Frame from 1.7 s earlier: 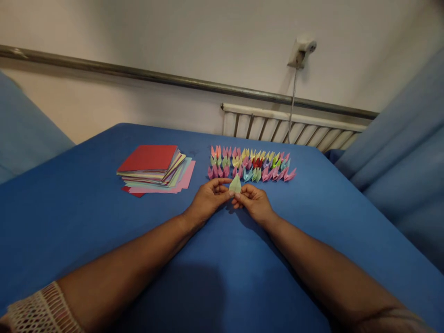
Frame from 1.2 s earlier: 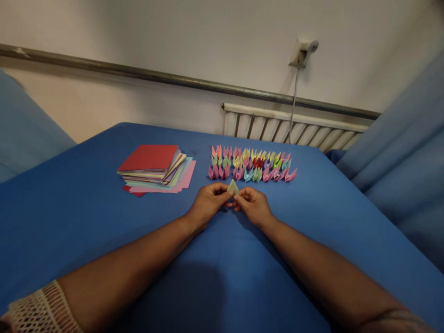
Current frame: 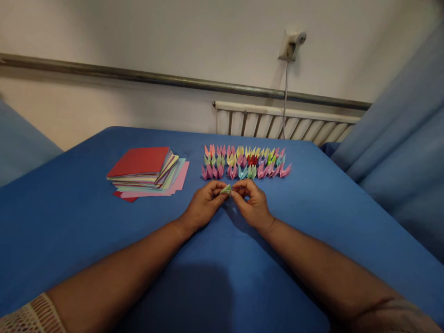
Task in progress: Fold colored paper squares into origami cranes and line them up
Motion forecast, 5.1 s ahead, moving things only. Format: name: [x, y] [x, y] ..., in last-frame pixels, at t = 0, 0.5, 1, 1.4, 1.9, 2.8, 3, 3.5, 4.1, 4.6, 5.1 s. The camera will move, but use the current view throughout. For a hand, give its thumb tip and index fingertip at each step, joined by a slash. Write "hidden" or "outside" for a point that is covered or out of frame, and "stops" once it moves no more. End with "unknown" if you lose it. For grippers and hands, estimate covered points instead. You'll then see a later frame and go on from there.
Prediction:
left hand: [231, 194]/[229, 190] [231, 195]/[227, 191] [232, 196]/[229, 192] [233, 198]/[231, 194] [232, 197]/[228, 198] [224, 196]/[228, 194] stops

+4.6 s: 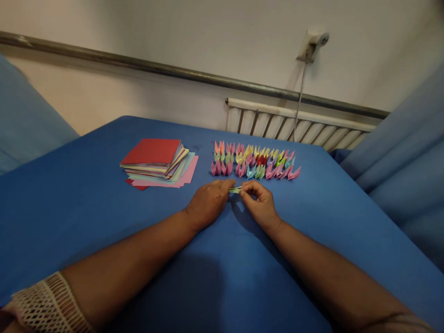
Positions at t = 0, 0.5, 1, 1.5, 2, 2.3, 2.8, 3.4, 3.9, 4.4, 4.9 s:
light green origami crane: [235, 191] [232, 190] [232, 192] [231, 193] [234, 194] [234, 195] [238, 201] [235, 194] stops
left hand: [227, 194]/[235, 187] [229, 194]/[234, 187] [232, 195]/[236, 190] [231, 194]/[235, 191] [235, 198]/[238, 194] [235, 197]/[238, 194] [242, 206]/[239, 209] [244, 198]/[237, 198] [241, 194]/[238, 196] [239, 191]/[240, 193] [243, 192]/[239, 196]
right hand: [241, 192]/[242, 194] [242, 190]/[238, 189] [238, 193]/[235, 190] [238, 191]/[233, 191] [237, 192]/[237, 195] [238, 191]/[237, 193] [240, 190]/[239, 193] [238, 191]/[239, 196] [243, 185]/[240, 193] stops

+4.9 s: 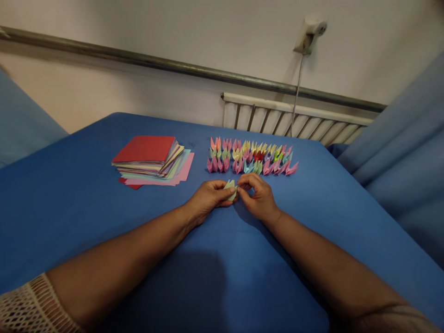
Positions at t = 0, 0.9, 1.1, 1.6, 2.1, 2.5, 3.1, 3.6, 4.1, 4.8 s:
left hand: [240, 188]/[236, 193] [239, 188]/[236, 192] [239, 187]/[236, 192] [239, 186]/[236, 191] [239, 187]/[237, 191] [238, 186]/[236, 190] [237, 182]/[234, 187] stops
right hand: [242, 189]/[238, 188] [240, 190]/[234, 188] [240, 188]/[236, 189] [239, 188]/[237, 189] [239, 192]/[236, 191] [238, 191]/[237, 192] [239, 190]/[237, 191] [240, 189]/[239, 192] [234, 192]/[234, 191] [233, 192]/[233, 196]

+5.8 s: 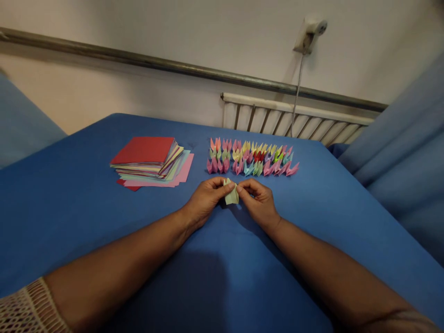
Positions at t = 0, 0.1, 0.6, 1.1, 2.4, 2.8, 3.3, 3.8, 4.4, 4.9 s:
light green origami crane: [231, 192] [231, 192] [230, 194] [228, 193] [232, 183] [233, 186] [235, 191] [237, 196] [239, 198] [241, 196]
left hand: [237, 184]/[232, 190] [237, 184]/[233, 190] [236, 185]/[233, 190] [236, 185]/[233, 190] [236, 187]/[234, 182] [231, 187]/[227, 188] [237, 194]/[234, 193] [238, 199]/[232, 197] [239, 199]/[237, 200] [241, 199]/[241, 200]
right hand: [238, 189]/[238, 193] [238, 189]/[238, 194] [237, 189]/[239, 194] [230, 197]/[234, 202] [237, 186]/[239, 182] [238, 188]/[243, 181] [238, 191]/[239, 187] [242, 201]/[241, 198] [246, 199]/[245, 201] [245, 200]/[245, 201]

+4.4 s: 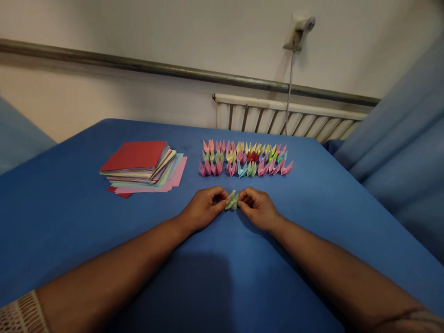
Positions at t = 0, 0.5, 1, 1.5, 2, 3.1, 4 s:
left hand: [232, 202]/[230, 203] [234, 202]/[234, 203] [223, 201]/[224, 204] [228, 201]/[227, 202] [228, 205]/[230, 199] [229, 203]/[229, 204] [233, 212]/[224, 217]

